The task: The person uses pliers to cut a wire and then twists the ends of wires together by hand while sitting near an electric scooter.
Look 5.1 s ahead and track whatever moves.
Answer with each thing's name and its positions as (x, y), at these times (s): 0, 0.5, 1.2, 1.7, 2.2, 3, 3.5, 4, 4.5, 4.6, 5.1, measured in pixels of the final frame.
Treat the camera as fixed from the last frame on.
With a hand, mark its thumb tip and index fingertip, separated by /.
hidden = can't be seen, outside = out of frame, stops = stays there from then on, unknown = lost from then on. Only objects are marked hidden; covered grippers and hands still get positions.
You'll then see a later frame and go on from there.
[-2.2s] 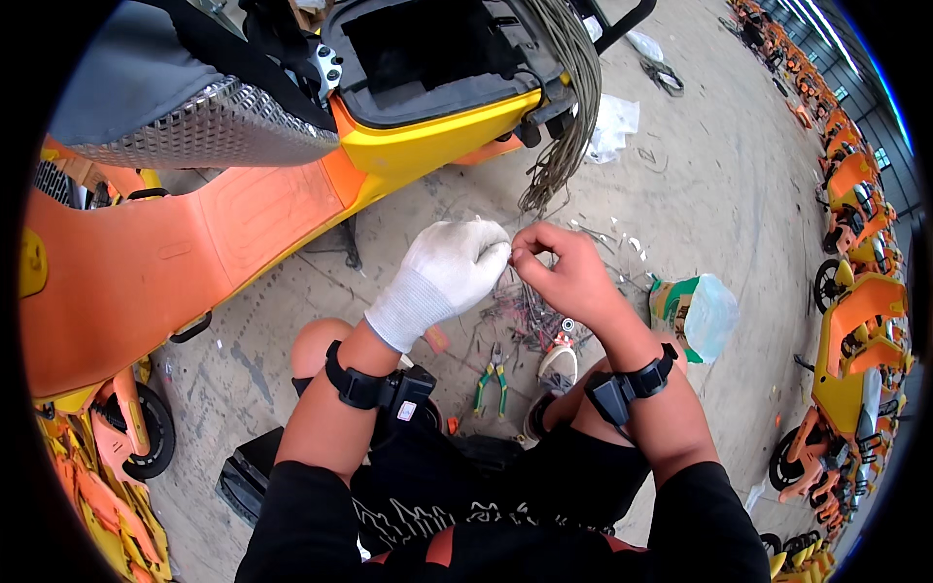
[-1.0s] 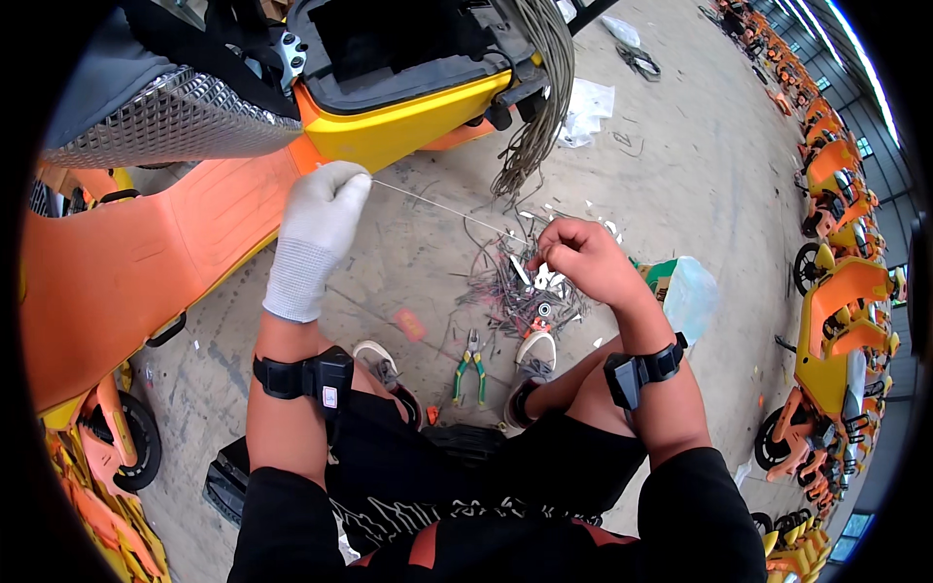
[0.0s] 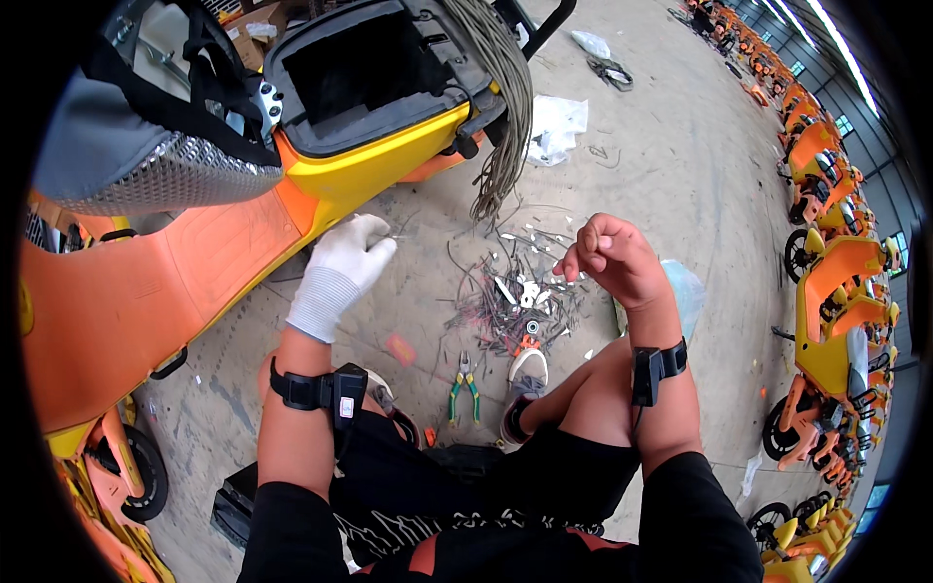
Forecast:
thin silver wire: (488, 243) (497, 261) (462, 269) (484, 257) (471, 273) (454, 239) (499, 237) (512, 237) (514, 244) (515, 252) (501, 246)
left hand: (390, 243)/(381, 230) (479, 257)/(491, 265) (456, 240)/(477, 240) (449, 243)/(461, 247) (452, 272)/(464, 289) (393, 215)/(405, 229) (423, 262)/(433, 271) (431, 257)/(444, 271) (440, 270)/(446, 277) (443, 284)/(444, 295) (425, 261)/(421, 265)
right hand: (600, 240)/(593, 251) (533, 238)/(520, 246) (466, 291)/(464, 292) (501, 250)/(499, 254) (473, 290)/(467, 244) (515, 239)/(490, 282) (570, 205)/(565, 231) (579, 209)/(574, 230) (578, 214)/(575, 232) (578, 218)/(577, 239) (571, 215)/(592, 249)

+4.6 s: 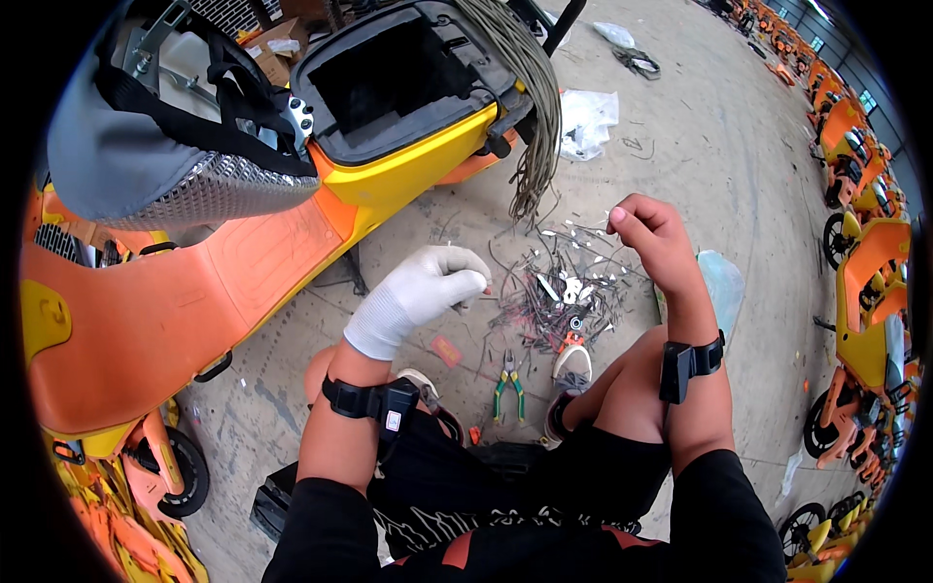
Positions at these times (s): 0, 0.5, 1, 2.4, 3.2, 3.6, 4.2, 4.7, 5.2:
thin silver wire: (551, 248) (538, 242) (541, 242) (554, 222) (520, 255) (532, 227) (547, 210) (545, 202) (525, 192)
left hand: (481, 282)/(484, 293) (463, 260)/(460, 265) (453, 265)/(451, 265) (423, 255)/(421, 248) (530, 277)/(521, 276) (469, 245)/(477, 263) (425, 234)/(438, 251) (403, 223)/(417, 240) (356, 206)/(369, 213)
right hand: (611, 211)/(612, 232) (604, 208)/(628, 241) (622, 207)/(643, 237) (675, 194)/(680, 219) (521, 243)/(539, 267) (591, 201)/(602, 230) (665, 183)/(676, 207) (676, 182)/(674, 200) (676, 185)/(673, 203)

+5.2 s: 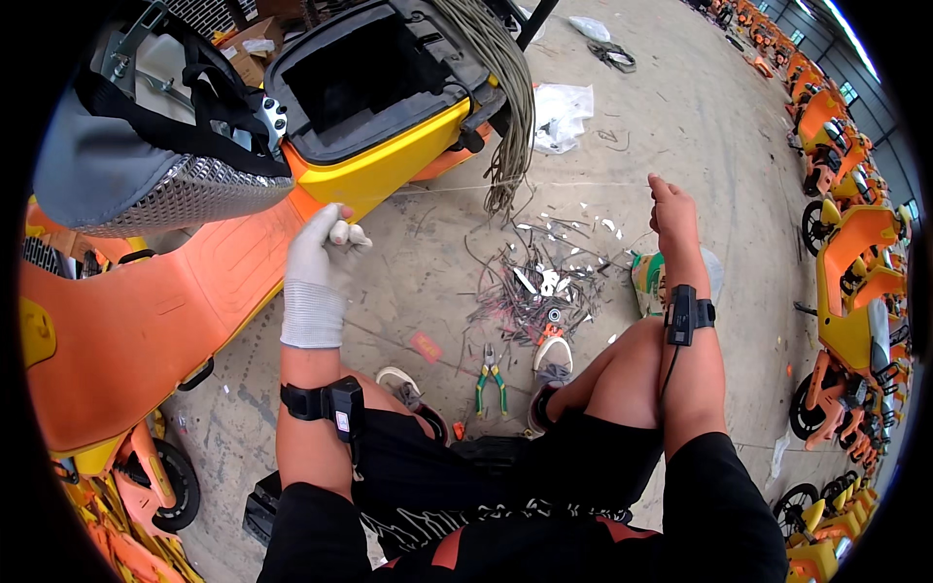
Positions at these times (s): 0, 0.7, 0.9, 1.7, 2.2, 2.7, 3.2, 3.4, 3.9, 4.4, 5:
thin silver wire: (499, 185) (493, 194) (486, 225) (519, 210) (531, 209) (532, 206) stops
left hand: (330, 205)/(344, 211) (424, 216)/(412, 197) (482, 247)/(457, 197) (435, 238)/(442, 256) (430, 239)/(437, 255) (420, 237)/(428, 253) (412, 236)/(419, 252) (408, 234)/(416, 252) (402, 235)/(409, 253) (396, 233)/(401, 252) (383, 230)/(388, 248)
right hand: (651, 175)/(649, 193) (560, 193)/(573, 219) (503, 225)/(525, 251) (606, 164)/(609, 192) (637, 163)/(637, 185) (647, 162)/(645, 181) (655, 164)/(649, 181) (657, 166)/(649, 182) (661, 169)/(653, 183) stops

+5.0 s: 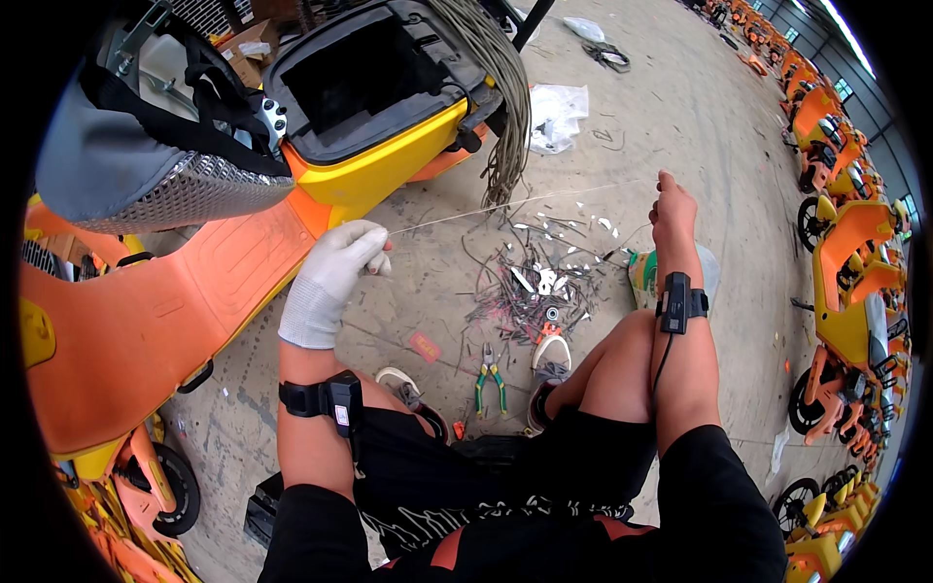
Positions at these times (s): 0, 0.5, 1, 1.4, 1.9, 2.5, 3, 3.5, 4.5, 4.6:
thin silver wire: (525, 201) (525, 203) (523, 202) (521, 201) (519, 201) (518, 201) (522, 198) (511, 223) (537, 215) (537, 215)
left hand: (383, 229)/(388, 247) (381, 230)/(387, 248) (379, 228)/(386, 244) (373, 226)/(380, 242) (373, 224)/(380, 241) (365, 222)/(374, 239) (395, 220)/(402, 238) (503, 244)/(491, 234) (500, 251)/(502, 267) (502, 251)/(503, 267)
right hand: (662, 171)/(655, 183) (664, 172)/(661, 187) (664, 174)/(657, 185) (663, 174)/(656, 186) (662, 174)/(656, 186) (665, 175)/(658, 187) (648, 171)/(636, 188) (527, 185)/(514, 200) (599, 172)/(584, 170) (600, 172)/(585, 170)

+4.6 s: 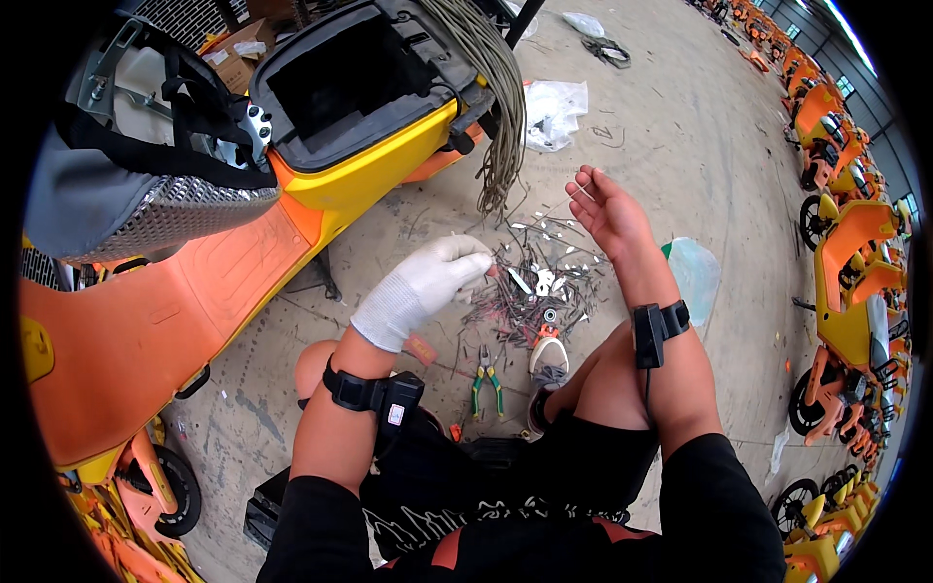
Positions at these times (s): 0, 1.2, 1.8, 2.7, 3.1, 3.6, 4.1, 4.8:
thin silver wire: (531, 220) (499, 229) (501, 246) (502, 237) (502, 231) (483, 219) (455, 213) (455, 203)
left hand: (492, 259)/(494, 275) (480, 254)/(483, 270) (466, 253)/(471, 260) (430, 238)/(435, 250) (403, 224)/(414, 237) (347, 198)/(360, 211) (292, 193)/(303, 204) (273, 196)/(279, 205)
right hand: (597, 173)/(581, 171) (533, 202)/(521, 188) (533, 240)/(533, 245) (575, 240)/(573, 244) (586, 243)/(584, 247) (591, 244)/(589, 248) (594, 248)/(592, 252) (612, 236)/(617, 241)

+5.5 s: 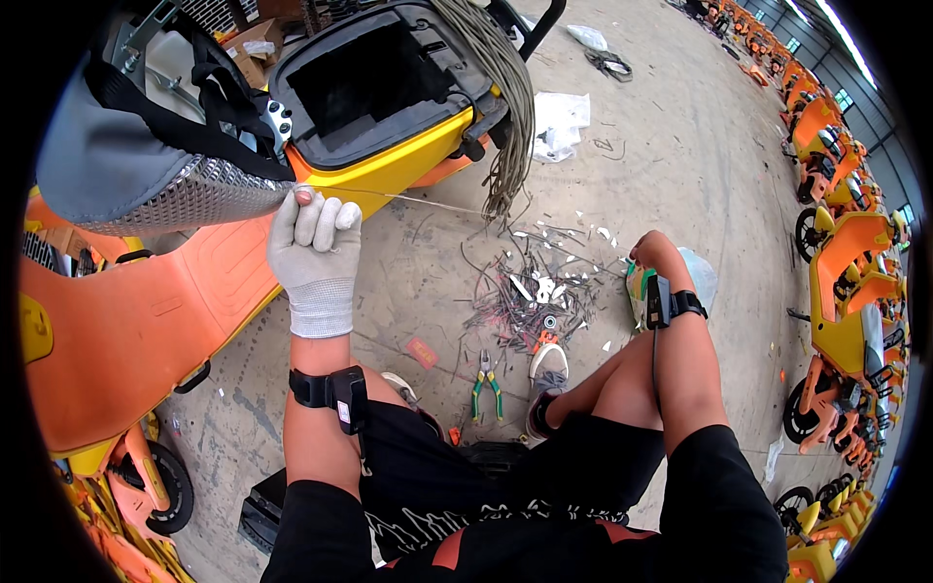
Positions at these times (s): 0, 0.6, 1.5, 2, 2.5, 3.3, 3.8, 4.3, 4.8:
thin silver wire: (469, 211) (469, 214) (465, 226) (509, 228) (497, 253) (488, 268) (484, 277) (489, 273) (492, 287)
right hand: (627, 255)/(634, 263) (635, 263)/(637, 270) (632, 260)/(637, 269) (627, 247)/(629, 254) (536, 222)/(524, 220) (516, 261)/(512, 265) (510, 273)/(509, 268) (515, 266)/(512, 261) (512, 274)/(508, 269)

